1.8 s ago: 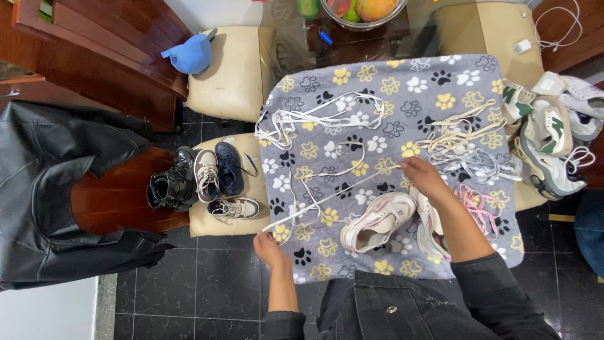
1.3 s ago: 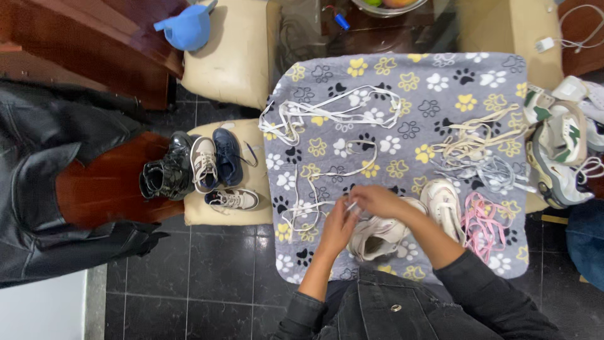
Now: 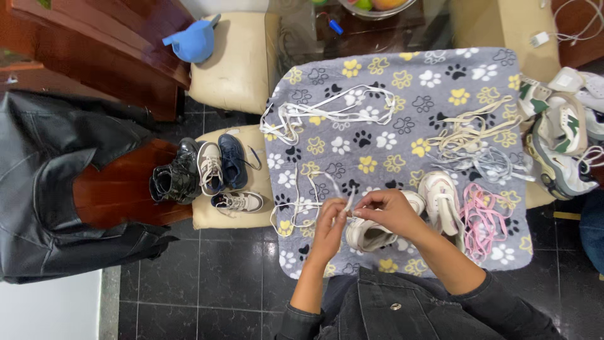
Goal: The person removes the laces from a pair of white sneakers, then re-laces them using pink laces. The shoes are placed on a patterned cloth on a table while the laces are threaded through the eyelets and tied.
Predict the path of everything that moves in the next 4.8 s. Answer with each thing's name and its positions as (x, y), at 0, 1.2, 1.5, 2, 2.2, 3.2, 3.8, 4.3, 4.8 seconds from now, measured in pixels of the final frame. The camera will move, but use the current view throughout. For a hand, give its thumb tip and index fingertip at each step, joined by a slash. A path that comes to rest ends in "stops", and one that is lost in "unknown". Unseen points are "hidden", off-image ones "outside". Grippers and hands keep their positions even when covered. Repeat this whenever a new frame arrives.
white shoelace: (321, 198) (313, 218) (313, 216) (337, 213) (356, 204) (299, 215) (274, 223) (309, 154) (324, 137)
left hand: (344, 213)/(348, 216) (343, 218)/(347, 219) (343, 213)/(341, 214) (337, 205)/(335, 206) (331, 205)/(333, 205) (240, 238)/(249, 221) (296, 230)/(274, 192) (284, 192)/(289, 186) (266, 158)/(264, 147)
right hand: (356, 213)/(358, 210) (363, 208)/(362, 214) (352, 214)/(361, 212) (379, 188)/(385, 201) (412, 159)/(411, 174) (362, 175)/(367, 181) (284, 222)/(291, 215) (344, 128)/(346, 131) (376, 131)/(384, 118)

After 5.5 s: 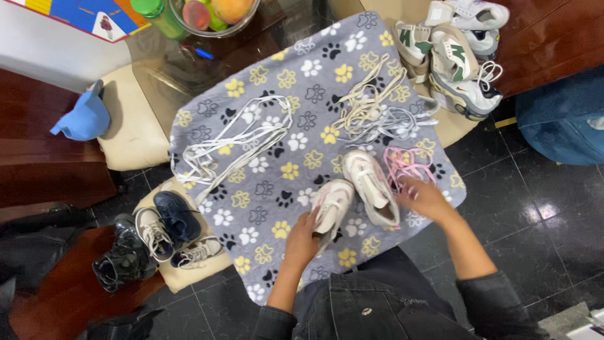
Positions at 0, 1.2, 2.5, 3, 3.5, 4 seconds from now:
white sneaker with pink trim: (329, 212) (317, 215) stops
white sneaker with pink trim: (371, 187) (371, 187) (371, 187) (371, 187) (371, 187) (360, 201)
pink shoelace: (406, 172) (407, 184) (429, 173) (409, 156) (391, 176) (375, 173)
left hand: (313, 238)/(317, 208) (336, 218)/(333, 205) (380, 176)/(380, 163) (331, 193)/(333, 197) (364, 199)/(365, 190) (342, 197)/(339, 193)
right hand: (397, 199)/(401, 180) (409, 184)/(408, 181) (398, 197)/(386, 157) (434, 126)/(429, 135) (365, 199)/(355, 189) (357, 193)/(355, 192)

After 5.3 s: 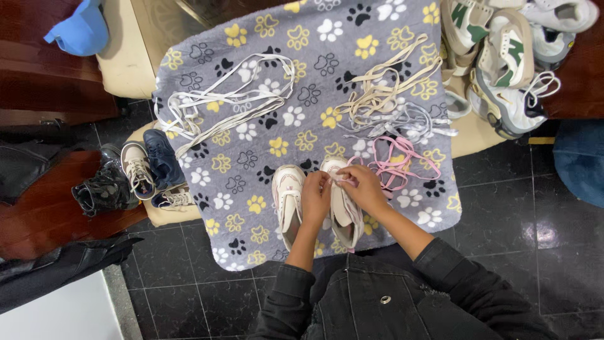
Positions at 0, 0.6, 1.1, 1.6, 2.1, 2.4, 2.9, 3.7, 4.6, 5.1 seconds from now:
pink shoelace: (357, 166) (355, 162) (344, 171) (353, 164) (337, 171) (341, 177) (356, 188) (365, 183) (336, 182) (334, 183)
left hand: (329, 181)/(327, 178) (332, 175)/(330, 172) (324, 173)/(326, 167) (327, 184)/(328, 181) (281, 182)/(288, 180) (299, 177)/(306, 183) (311, 188)/(325, 180) (308, 165)/(306, 161) (323, 173)/(332, 178) (327, 188)/(331, 186)
right hand: (339, 185)/(341, 174) (339, 180)/(337, 167) (344, 174)/(330, 159) (336, 177)/(340, 184) (354, 170)/(356, 163) (357, 173)/(367, 175) (360, 189)/(348, 166) (408, 210)/(384, 166) (349, 199)/(339, 169) (335, 203)/(334, 196)

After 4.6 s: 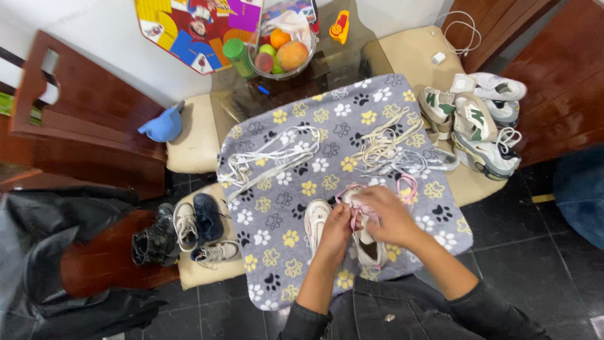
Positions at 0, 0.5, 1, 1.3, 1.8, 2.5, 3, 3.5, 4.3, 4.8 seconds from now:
pink shoelace: (359, 208) (357, 206) (363, 204) (364, 204) (367, 207) (368, 197) (361, 199) (357, 174) (349, 146) (358, 154)
left hand: (347, 206)/(354, 209) (352, 214)/(354, 214) (354, 217)/(353, 210) (363, 215)/(360, 207) (371, 221)/(370, 209) (352, 200)/(353, 195) (347, 195)/(350, 187) (339, 182)/(340, 179) (356, 184)/(348, 189) (359, 184)/(355, 188)
right hand: (370, 217)/(360, 192) (360, 217)/(359, 211) (362, 215)/(362, 209) (366, 219)/(367, 213) (380, 201)/(374, 205) (368, 182)/(370, 187) (371, 193)/(369, 200) (372, 145)/(365, 147) (343, 71)/(334, 75) (355, 91)/(345, 94)

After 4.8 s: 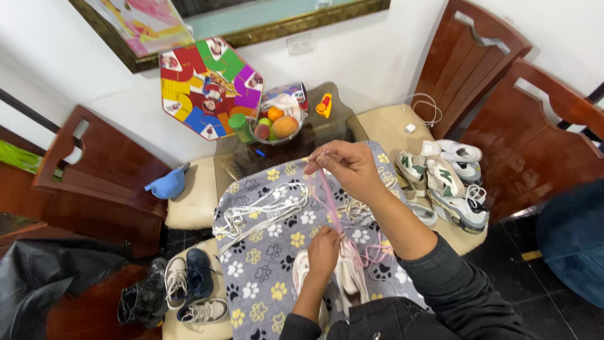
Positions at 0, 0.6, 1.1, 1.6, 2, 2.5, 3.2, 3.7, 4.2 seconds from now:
pink shoelace: (333, 208) (334, 205) (331, 190) (336, 190) (335, 197) (333, 201) (324, 229) stops
left hand: (341, 237)/(337, 241) (349, 247)/(346, 245) (349, 225)/(341, 218) (344, 196)/(338, 197) (347, 227)/(345, 223) (337, 248)/(330, 236) (335, 286)/(331, 276) (338, 283)/(332, 273) (331, 260)/(336, 263)
right hand: (320, 158)/(313, 161) (322, 156)/(315, 159) (317, 144)/(315, 141) (316, 145)/(314, 144) (323, 144)/(319, 146) (316, 151)/(312, 151) (319, 216)/(316, 213) (315, 219)/(310, 210) (341, 261)/(342, 257)

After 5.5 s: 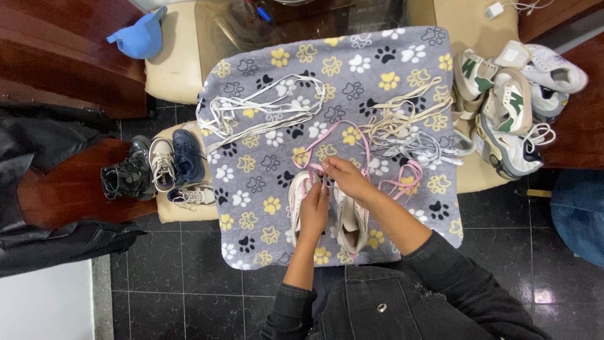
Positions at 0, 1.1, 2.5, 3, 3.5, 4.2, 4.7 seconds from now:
pink shoelace: (323, 151) (321, 160) (327, 164) stops
left hand: (323, 187)/(326, 192) (297, 184)/(310, 186) (337, 200)/(335, 199) (339, 203)/(340, 201) (341, 201)/(337, 202) (336, 200)/(334, 200) (334, 201)/(332, 198)
right hand: (324, 165)/(321, 172) (320, 203)/(323, 199) (349, 210)/(348, 204) (348, 210)/(349, 202) stops

